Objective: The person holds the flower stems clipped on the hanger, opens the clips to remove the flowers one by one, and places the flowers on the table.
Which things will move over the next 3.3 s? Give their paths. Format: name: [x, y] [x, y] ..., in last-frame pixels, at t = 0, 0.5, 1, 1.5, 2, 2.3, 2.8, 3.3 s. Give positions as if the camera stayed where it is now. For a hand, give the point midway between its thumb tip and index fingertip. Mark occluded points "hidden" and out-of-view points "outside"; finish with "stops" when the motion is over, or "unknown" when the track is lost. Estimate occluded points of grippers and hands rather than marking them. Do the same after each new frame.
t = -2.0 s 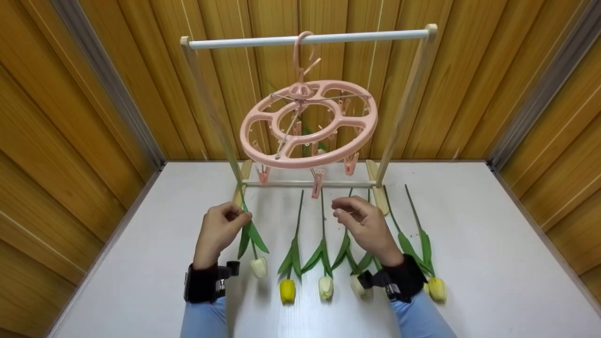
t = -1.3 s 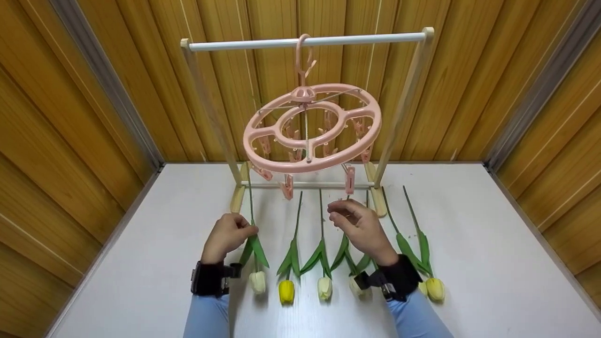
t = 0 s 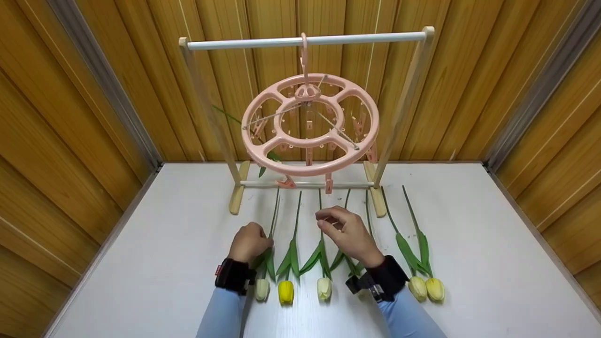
left hand: [271, 248] [271, 250] [271, 250] [268, 241] [263, 215] [260, 194] [271, 170] [277, 172]

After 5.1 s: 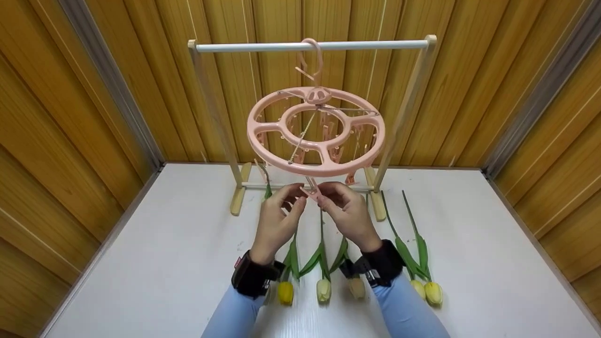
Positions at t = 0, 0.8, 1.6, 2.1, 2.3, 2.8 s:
white tulip with green stem: [268, 186] [268, 186] [280, 193] [278, 200] stops
left hand: [310, 194] [279, 183] [290, 187] [294, 195] [297, 196] [298, 197]
right hand: [321, 196] [338, 196] [346, 194] [345, 194] [341, 199] [329, 196]

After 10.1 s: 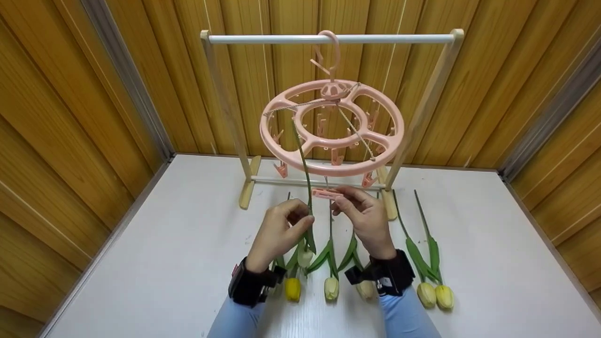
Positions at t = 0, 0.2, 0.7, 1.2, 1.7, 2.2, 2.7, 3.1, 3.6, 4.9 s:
white tulip with green stem: [310, 200] [308, 200] [300, 199] [289, 200] [282, 202] [280, 202] [273, 201] [267, 203] [261, 207] [254, 225]
left hand: [317, 220] [315, 221] [307, 217] [297, 216] [290, 213] [289, 213] [280, 210] [274, 211] [269, 214] [260, 230]
right hand: [341, 198] [341, 197] [341, 197] [341, 197] [340, 194] [340, 196] [339, 204] [344, 208] [343, 213] [331, 223]

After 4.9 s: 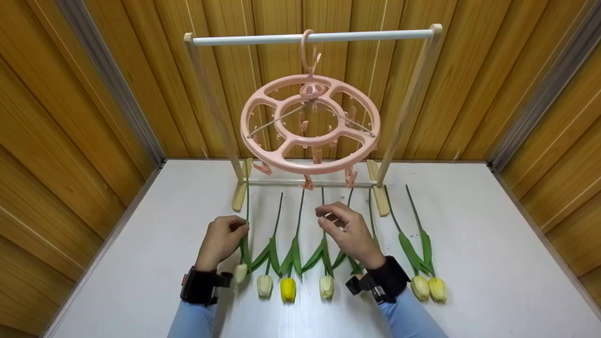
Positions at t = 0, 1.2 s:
white tulip with green stem: [247, 224] [248, 237]
left hand: [253, 230] [250, 242]

